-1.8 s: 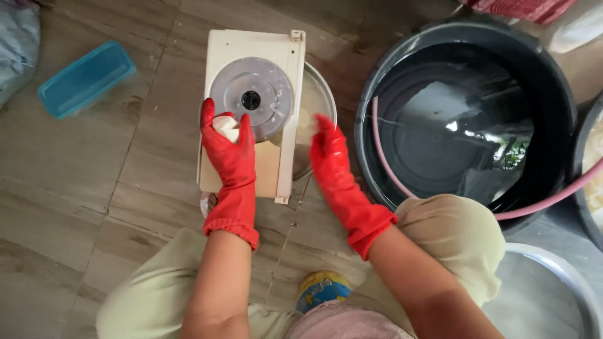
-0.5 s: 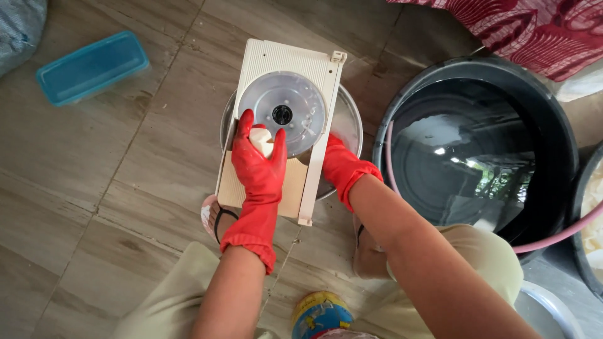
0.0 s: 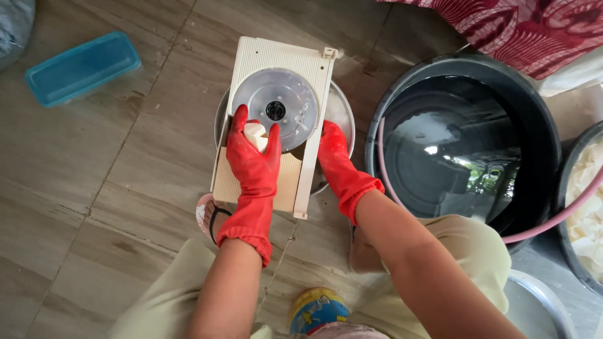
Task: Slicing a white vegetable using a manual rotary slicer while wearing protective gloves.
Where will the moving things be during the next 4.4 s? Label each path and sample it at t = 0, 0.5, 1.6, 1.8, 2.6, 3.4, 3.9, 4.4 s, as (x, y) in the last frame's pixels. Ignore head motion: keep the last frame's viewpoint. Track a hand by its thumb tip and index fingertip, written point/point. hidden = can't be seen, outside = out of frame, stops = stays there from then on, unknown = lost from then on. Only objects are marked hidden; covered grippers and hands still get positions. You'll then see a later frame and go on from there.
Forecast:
peeled white vegetable chunk: (255, 137) (261, 141) (262, 146) (262, 148) (261, 147) (261, 146) (261, 139) (264, 145)
right hand: (350, 186)/(359, 164) (306, 138)/(319, 128) (327, 134)/(341, 131) (326, 142)/(344, 133) (332, 154)/(342, 142) (337, 160)/(334, 140) (317, 130)/(320, 128) (339, 132)/(343, 129)

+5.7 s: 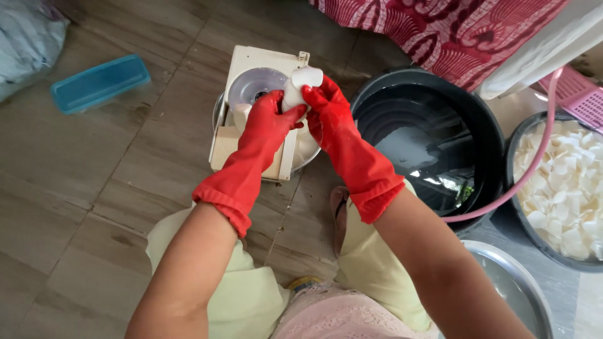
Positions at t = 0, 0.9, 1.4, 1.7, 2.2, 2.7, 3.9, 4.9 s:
cream slicer with round metal blade: (260, 111) (260, 111) (260, 111) (260, 111) (260, 111) (260, 111) (266, 122) (274, 120)
peeled white vegetable chunk: (242, 116) (242, 116) (242, 116) (242, 116) (242, 116) (242, 116) (258, 137) (273, 147)
bunch of thin white vegetable slices: (301, 86) (302, 81) (302, 78) (307, 80) (330, 70) (326, 81) hidden hidden
left hand: (306, 104)/(297, 100) (300, 96)/(296, 96) (305, 102)/(304, 111) (305, 97)/(306, 115) (289, 94)/(287, 114) (307, 110)/(289, 119) (262, 139)/(261, 116) (276, 159)/(266, 136)
right hand: (306, 87)/(317, 78) (319, 84)/(321, 65) (314, 85)/(314, 71) (327, 83)/(322, 77) (345, 80)/(338, 78) (333, 88)/(337, 74) (266, 150)/(294, 139) (290, 150)/(291, 141)

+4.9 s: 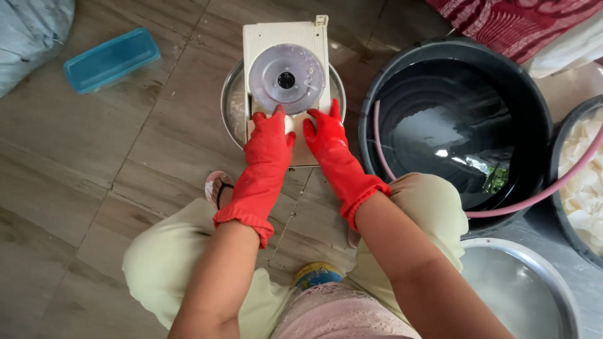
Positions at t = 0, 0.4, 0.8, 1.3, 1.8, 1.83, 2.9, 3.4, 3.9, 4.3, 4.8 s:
peeled white vegetable chunk: (286, 123) (291, 129) (298, 95) (297, 96) (296, 94) (295, 96) (295, 105) (293, 134) (292, 132) (294, 116) (292, 110)
left hand: (291, 136)/(280, 109) (293, 121)/(277, 121) (293, 110)/(290, 80) (297, 100)/(285, 85) (292, 108)/(289, 77) (292, 112)/(289, 80) (292, 107)/(291, 82) (291, 147)/(291, 121) (291, 145)/(290, 119) (292, 128)/(289, 104) (291, 121)/(287, 96)

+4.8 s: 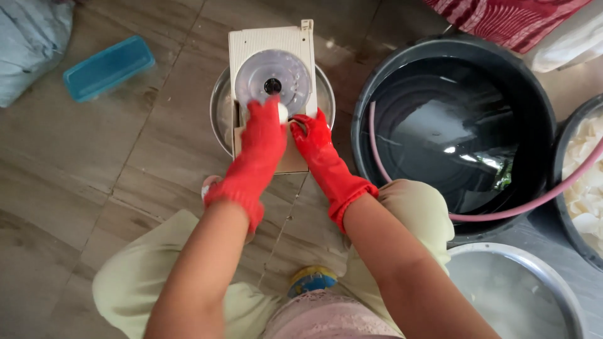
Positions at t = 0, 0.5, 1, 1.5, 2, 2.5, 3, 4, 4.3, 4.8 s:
peeled white vegetable chunk: (282, 113) (282, 106) (286, 104) (284, 97) (284, 95) (288, 102) (285, 103) (281, 113) (285, 132) (285, 122)
left hand: (281, 125)/(277, 99) (282, 116)/(279, 88) (286, 113)/(281, 88) (285, 106)/(279, 81) (285, 103)/(280, 78) (289, 109)/(285, 86) (285, 113)/(280, 86) (283, 122)/(279, 96) (286, 143)/(283, 118) (286, 132)/(282, 108)

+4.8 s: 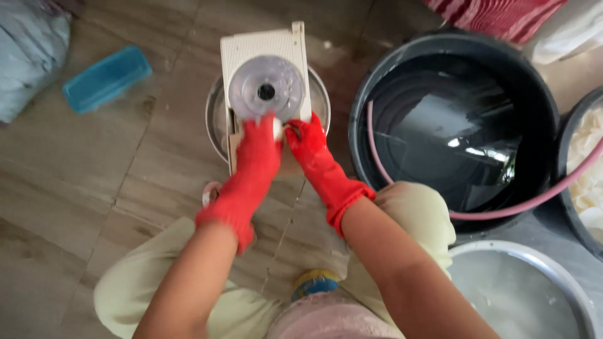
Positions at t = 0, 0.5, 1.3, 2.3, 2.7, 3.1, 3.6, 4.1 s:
peeled white vegetable chunk: (276, 129) (275, 109) (277, 129) (277, 118) (276, 146) (278, 141) (267, 123) (270, 132)
left hand: (278, 140)/(273, 115) (273, 119)/(270, 91) (275, 141)/(265, 116) (268, 122)/(266, 105) (265, 156)/(267, 136) (269, 147)/(270, 131) (266, 132)/(256, 109) (269, 118)/(276, 103)

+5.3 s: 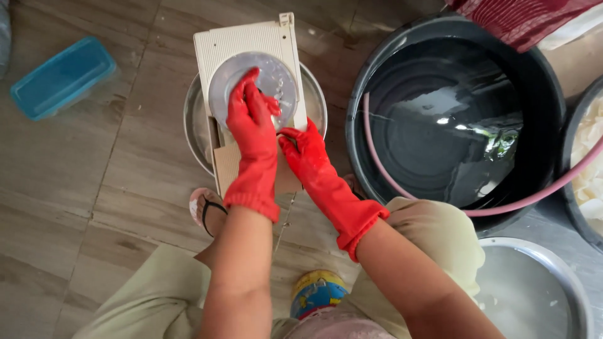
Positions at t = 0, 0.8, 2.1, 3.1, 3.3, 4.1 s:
left hand: (252, 88)/(255, 71) (258, 143)/(263, 127) (244, 102)/(252, 90) (248, 102)/(255, 87) (255, 144)/(261, 131) (252, 115)/(255, 100)
right hand: (279, 137)/(278, 128) (279, 139)/(278, 131) (279, 137)/(285, 125) (277, 138)/(281, 127) (278, 139)/(280, 127) (279, 133)/(287, 118)

